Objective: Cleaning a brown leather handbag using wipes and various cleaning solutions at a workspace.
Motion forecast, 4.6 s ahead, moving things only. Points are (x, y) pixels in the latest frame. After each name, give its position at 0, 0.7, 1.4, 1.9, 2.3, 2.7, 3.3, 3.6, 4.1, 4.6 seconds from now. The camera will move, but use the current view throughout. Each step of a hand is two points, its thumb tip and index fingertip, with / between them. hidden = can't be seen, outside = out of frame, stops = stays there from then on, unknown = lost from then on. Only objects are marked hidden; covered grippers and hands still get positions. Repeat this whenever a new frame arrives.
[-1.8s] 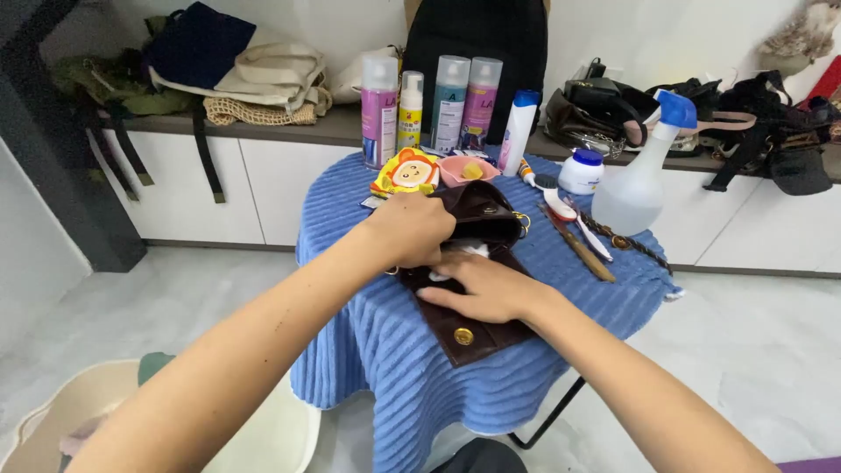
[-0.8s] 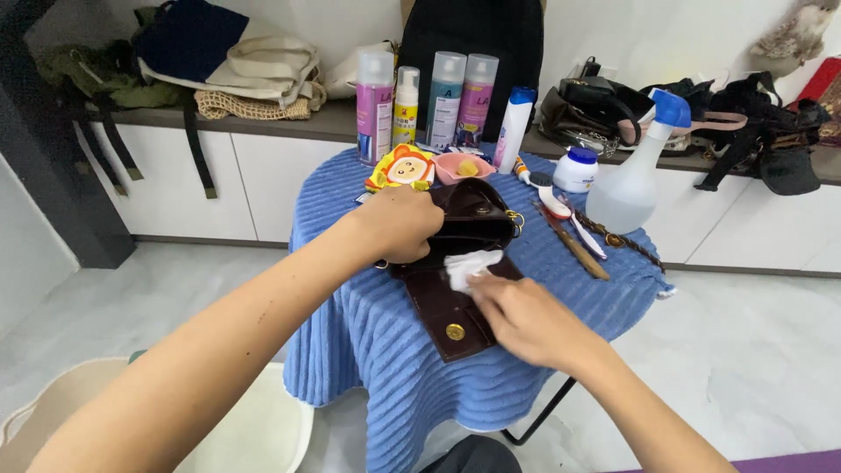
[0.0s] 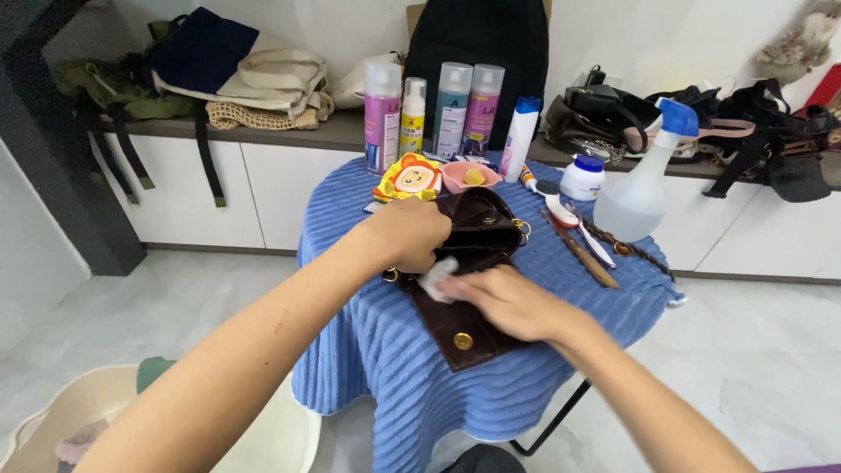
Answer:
brown leather handbag: (465, 263) (462, 268) (463, 261) (460, 270) (466, 270) (461, 265) (456, 232) (477, 255) (506, 237) (540, 253)
white wipe: (439, 279) (461, 289) (474, 289) (484, 289) (474, 272) (463, 255) (443, 222) hidden hidden hidden
left hand: (427, 253)/(428, 247) (429, 269)/(435, 251) (426, 255)/(421, 245) (404, 254)/(438, 237) (411, 252)/(445, 244) (408, 247)/(445, 247) (480, 157)/(515, 159) (519, 189)/(541, 186) (524, 138)/(568, 96) (526, 244)/(547, 233)
right hand: (454, 278)/(441, 297) (481, 313)/(458, 304) (370, 307)/(409, 272) (500, 303)/(479, 288) (400, 288)/(392, 286) (343, 310)/(379, 262) (424, 258)/(428, 238) (441, 289)/(450, 261) (448, 295)/(463, 277) (458, 297)/(473, 293)

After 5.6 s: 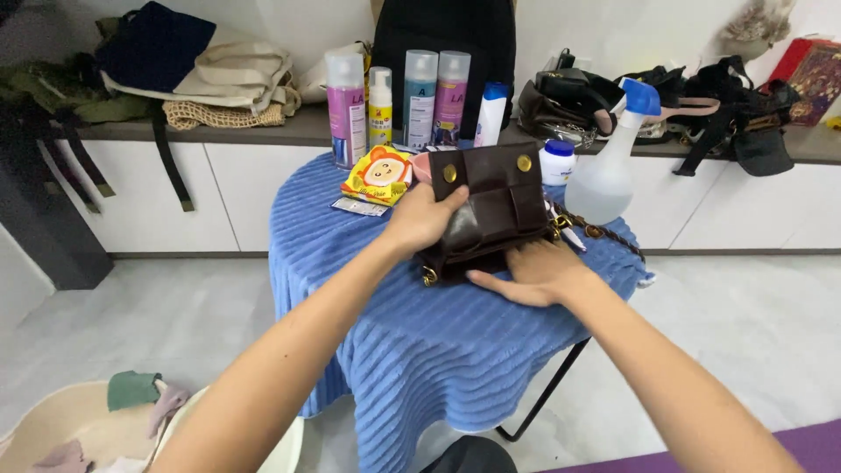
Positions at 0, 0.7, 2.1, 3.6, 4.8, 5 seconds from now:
brown leather handbag: (486, 213) (473, 186) (419, 229) (400, 259) (402, 250) (414, 258)
white wipe: hidden hidden (557, 217) (307, 228) (417, 215) (410, 209)
left hand: (470, 186)/(454, 197) (491, 123)/(454, 139) (366, 185)/(368, 167) (310, 253)/(311, 221) (322, 239)/(299, 232) (392, 217)/(382, 203)
right hand: (466, 275)/(509, 255) (468, 271)/(456, 248) (572, 223)/(568, 196) (308, 231)/(305, 240) (415, 206)/(409, 213) (408, 195)/(412, 207)

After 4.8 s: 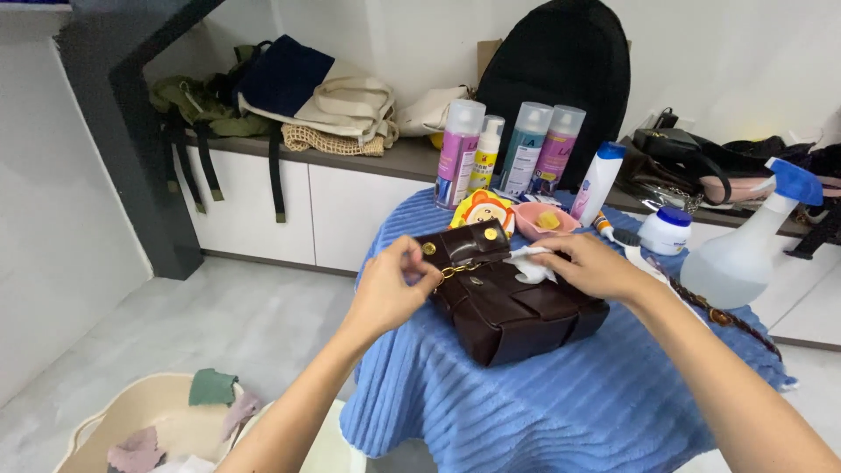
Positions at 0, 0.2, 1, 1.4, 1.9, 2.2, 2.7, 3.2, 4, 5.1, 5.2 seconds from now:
brown leather handbag: (515, 300) (528, 310) (524, 306) (518, 306) (509, 305) (498, 308) (545, 293) (542, 292) (542, 305) (556, 306) (553, 307)
white wipe: (532, 265) (528, 259) (551, 265) (579, 262) (596, 228) (517, 277) (586, 254) (526, 270) (558, 286) (559, 327) (569, 328)
left hand: (439, 277)/(419, 267) (517, 268)/(502, 250) (512, 244)/(506, 267) (464, 233)/(461, 262) (420, 245)/(423, 224) (491, 287)/(469, 280) (540, 288)/(538, 255) (462, 223)/(485, 256) (490, 247)/(504, 266) stops
right hand: (532, 257)/(522, 262) (529, 245)/(528, 257) (509, 246)/(511, 257) (547, 226)/(566, 260) (607, 215)/(605, 218) (551, 290)/(523, 287) (610, 264)/(585, 241) (534, 300)/(514, 280) (549, 265)/(540, 243) (524, 326)/(521, 227) (541, 320)/(530, 239)

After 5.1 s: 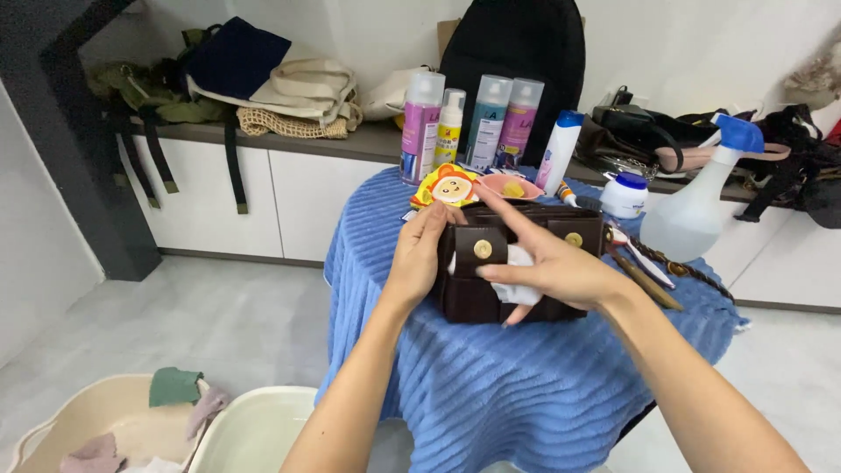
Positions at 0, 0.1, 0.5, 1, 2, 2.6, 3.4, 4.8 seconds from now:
brown leather handbag: (515, 263) (513, 265) (507, 258) (498, 261) (497, 261) (510, 262) (496, 253) (501, 259)
white wipe: (515, 276) (525, 276) (600, 219) (513, 223) (527, 271) (536, 289) (534, 266) (527, 275)
left hand: (441, 203)/(457, 232) (440, 202)/(459, 227) (430, 196)/(456, 216) (430, 196)/(455, 222) (458, 216)/(438, 244) (546, 205)/(515, 218) (519, 202)/(504, 215) (553, 178)/(518, 228)
right hand: (480, 276)/(474, 180) (497, 270)/(484, 193) (615, 212)/(629, 159) (477, 303)/(502, 227) (480, 352)/(496, 265) (474, 373)/(492, 284) (443, 324)/(449, 243) (555, 283)/(545, 279)

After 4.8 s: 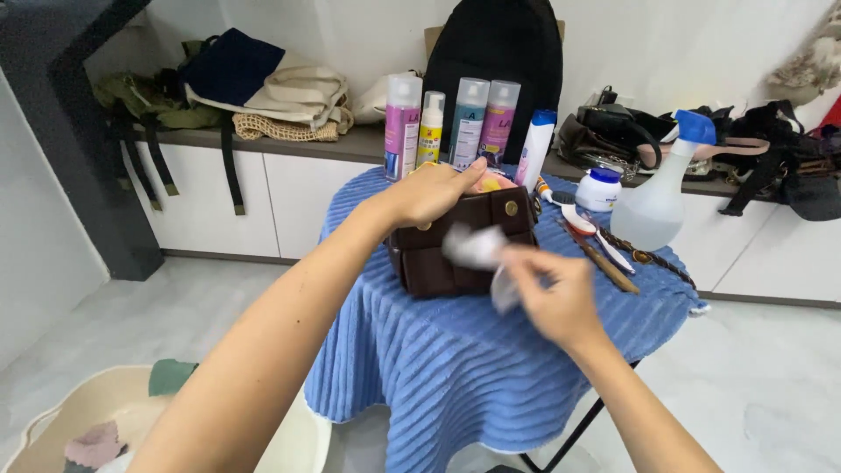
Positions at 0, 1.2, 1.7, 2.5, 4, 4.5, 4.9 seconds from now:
brown leather handbag: (460, 243) (473, 249) (473, 243) (463, 240) (457, 245) (440, 248) (439, 250)
white wipe: (481, 256) (484, 261) (491, 244) (497, 253) (516, 238) (478, 248) (472, 238)
left hand: (493, 166)/(474, 214) (469, 254)/(480, 236) (471, 261)/(481, 238) (501, 240)/(504, 217) (511, 235)/(469, 172) (490, 245)/(522, 180) (511, 238)/(498, 171)
right hand: (505, 263)/(497, 260) (566, 162)/(543, 148) (556, 168)/(528, 209) (555, 170)/(523, 207) (538, 192)/(517, 182) (510, 242)/(498, 204) (510, 222)/(504, 201)

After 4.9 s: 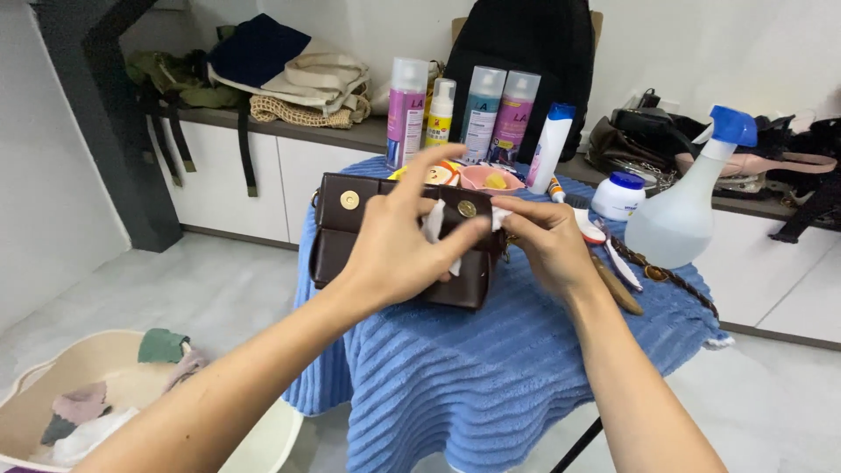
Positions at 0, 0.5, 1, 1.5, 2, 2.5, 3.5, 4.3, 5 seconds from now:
brown leather handbag: (407, 240) (419, 247) (425, 248) (422, 247) (425, 246) (431, 250) stops
white wipe: (447, 230) (430, 225) (596, 236) (580, 240) (582, 239) (583, 242) (610, 242) (472, 224) hidden
left hand: (479, 230)/(470, 151) (458, 213)/(456, 190) (461, 247)/(471, 196) (456, 254)/(493, 284) (476, 305)/(489, 282) (435, 298)/(425, 273) (90, 403)/(80, 412) (447, 304)/(445, 258) (455, 307)/(442, 238)
right hand: (501, 218)/(496, 195) (516, 203)/(511, 181) (623, 203)/(609, 202) (611, 202)/(592, 208) (607, 203)/(601, 202) (601, 203)/(593, 205) (614, 195)/(610, 218) (481, 227)/(476, 220) (431, 217)/(473, 269)

